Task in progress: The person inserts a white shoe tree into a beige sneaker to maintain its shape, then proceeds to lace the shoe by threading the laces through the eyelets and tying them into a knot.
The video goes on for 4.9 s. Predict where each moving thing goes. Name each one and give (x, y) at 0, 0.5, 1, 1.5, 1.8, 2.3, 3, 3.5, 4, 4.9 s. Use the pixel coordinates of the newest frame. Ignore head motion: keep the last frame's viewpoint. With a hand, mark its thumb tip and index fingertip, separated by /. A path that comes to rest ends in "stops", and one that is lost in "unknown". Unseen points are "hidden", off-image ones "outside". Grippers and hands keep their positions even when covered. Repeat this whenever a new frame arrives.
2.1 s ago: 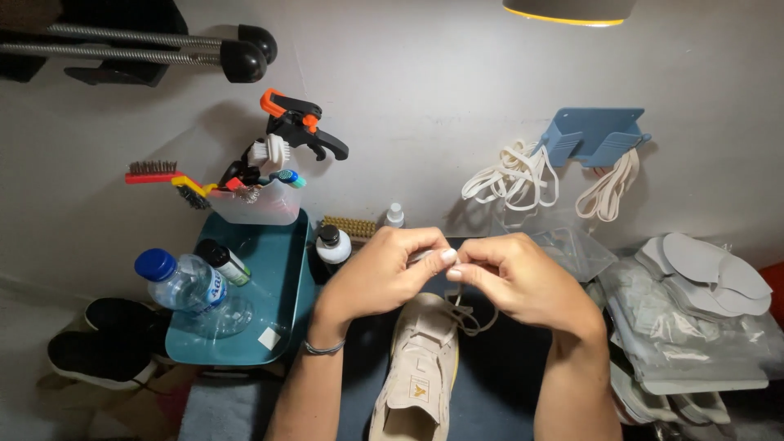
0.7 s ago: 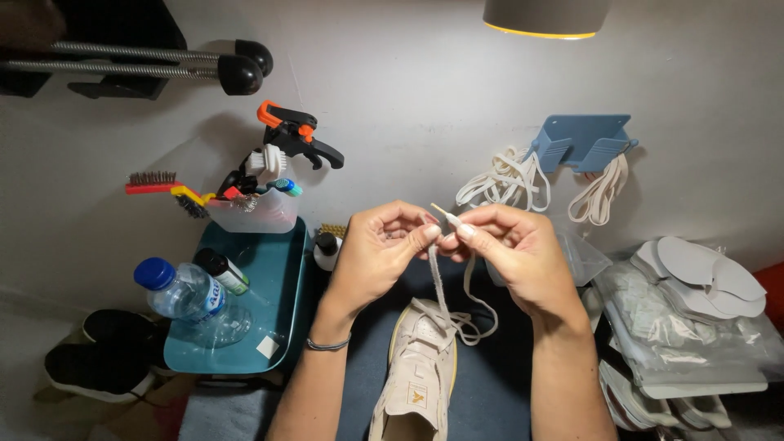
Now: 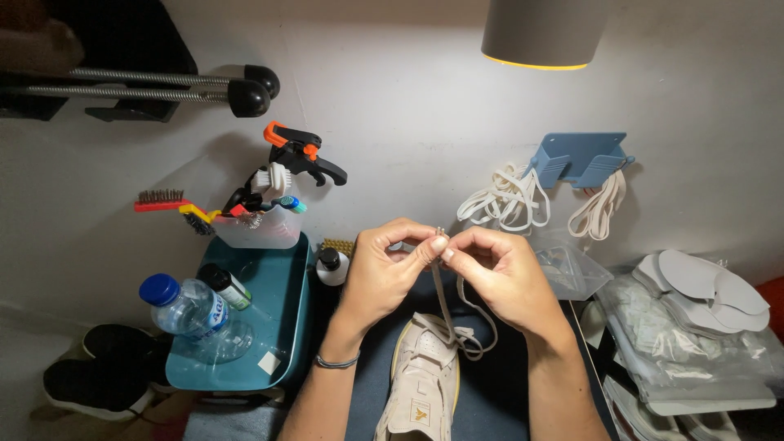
flat cream shoelace: (448, 292) (448, 304) (454, 274) (429, 283) (436, 292) (463, 270) (462, 266) (438, 294) (442, 281) (450, 306)
left hand: (446, 238)/(446, 236) (464, 263)/(468, 266) (435, 296)/(450, 302) (433, 260)/(446, 268) (447, 267)/(458, 277) (446, 302)/(465, 308) (457, 292)/(474, 298) (447, 268)/(456, 276) (446, 302)/(459, 312) (459, 330)/(471, 341)
right hand: (444, 251)/(439, 254) (459, 241)/(457, 249) (516, 212)/(508, 220) (463, 265)/(449, 260) (442, 250)/(433, 275) (488, 213)/(480, 226) (467, 220)/(463, 240) (446, 247)/(457, 299) (433, 245)/(433, 264) (454, 269)/(441, 276)

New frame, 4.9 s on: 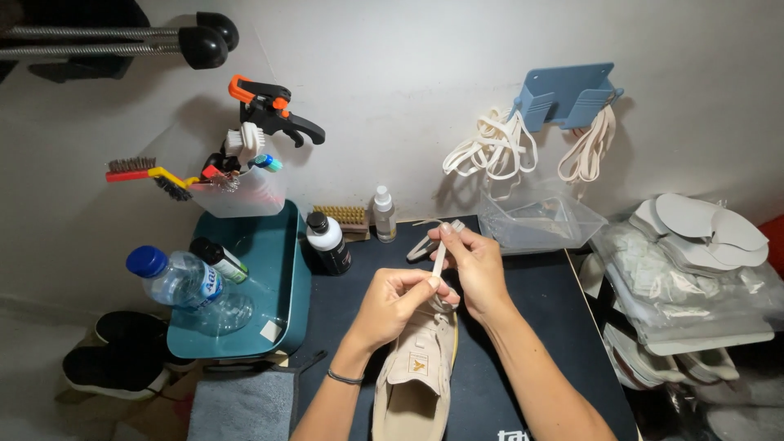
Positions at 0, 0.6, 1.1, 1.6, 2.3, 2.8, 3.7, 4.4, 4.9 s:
flat cream shoelace: (439, 258) (421, 255) (433, 258) (423, 259) (423, 256) (424, 254) (427, 272) (421, 277) (420, 277)
left hand: (447, 279)/(460, 289) (429, 274)/(443, 284) (434, 279)/(448, 287) (426, 272)/(441, 277) (439, 272)/(452, 273) (432, 270)/(443, 263) (428, 288)/(442, 286) (428, 294)/(439, 300) (429, 291)/(439, 301)
right hand: (441, 223)/(429, 231) (421, 265)/(427, 290) (439, 227)/(433, 238) (424, 233)/(417, 241) (422, 260)/(421, 275) (422, 247)/(417, 259) (417, 310)/(424, 309) (416, 303)/(435, 304) (426, 301)/(430, 300)

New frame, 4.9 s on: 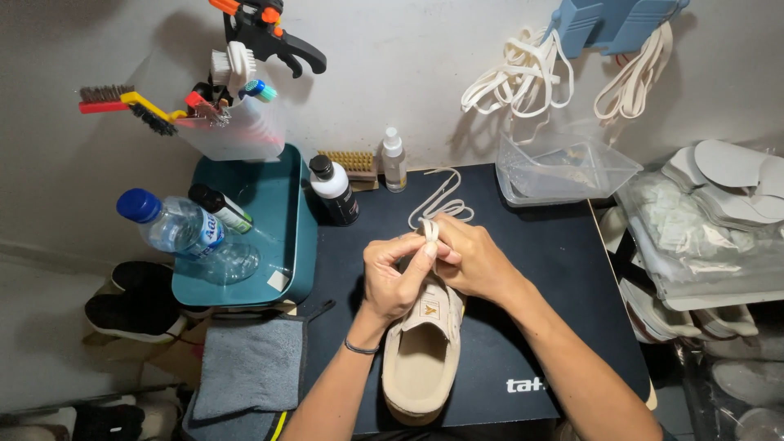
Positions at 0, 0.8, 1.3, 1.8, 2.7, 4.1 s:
flat cream shoelace: (431, 228) (423, 222) (422, 223) (420, 225) (451, 210) (502, 278)
left hand: (441, 242)/(452, 253) (428, 228)/(444, 232) (421, 227)/(439, 232) (424, 228)/(438, 233) (458, 210)/(469, 209) (454, 286)/(459, 272)
right hand: (437, 254)/(441, 253) (453, 272)/(451, 269) (437, 272)/(440, 279) (422, 282)/(424, 281) (454, 233)/(451, 233) (554, 314)/(556, 331)

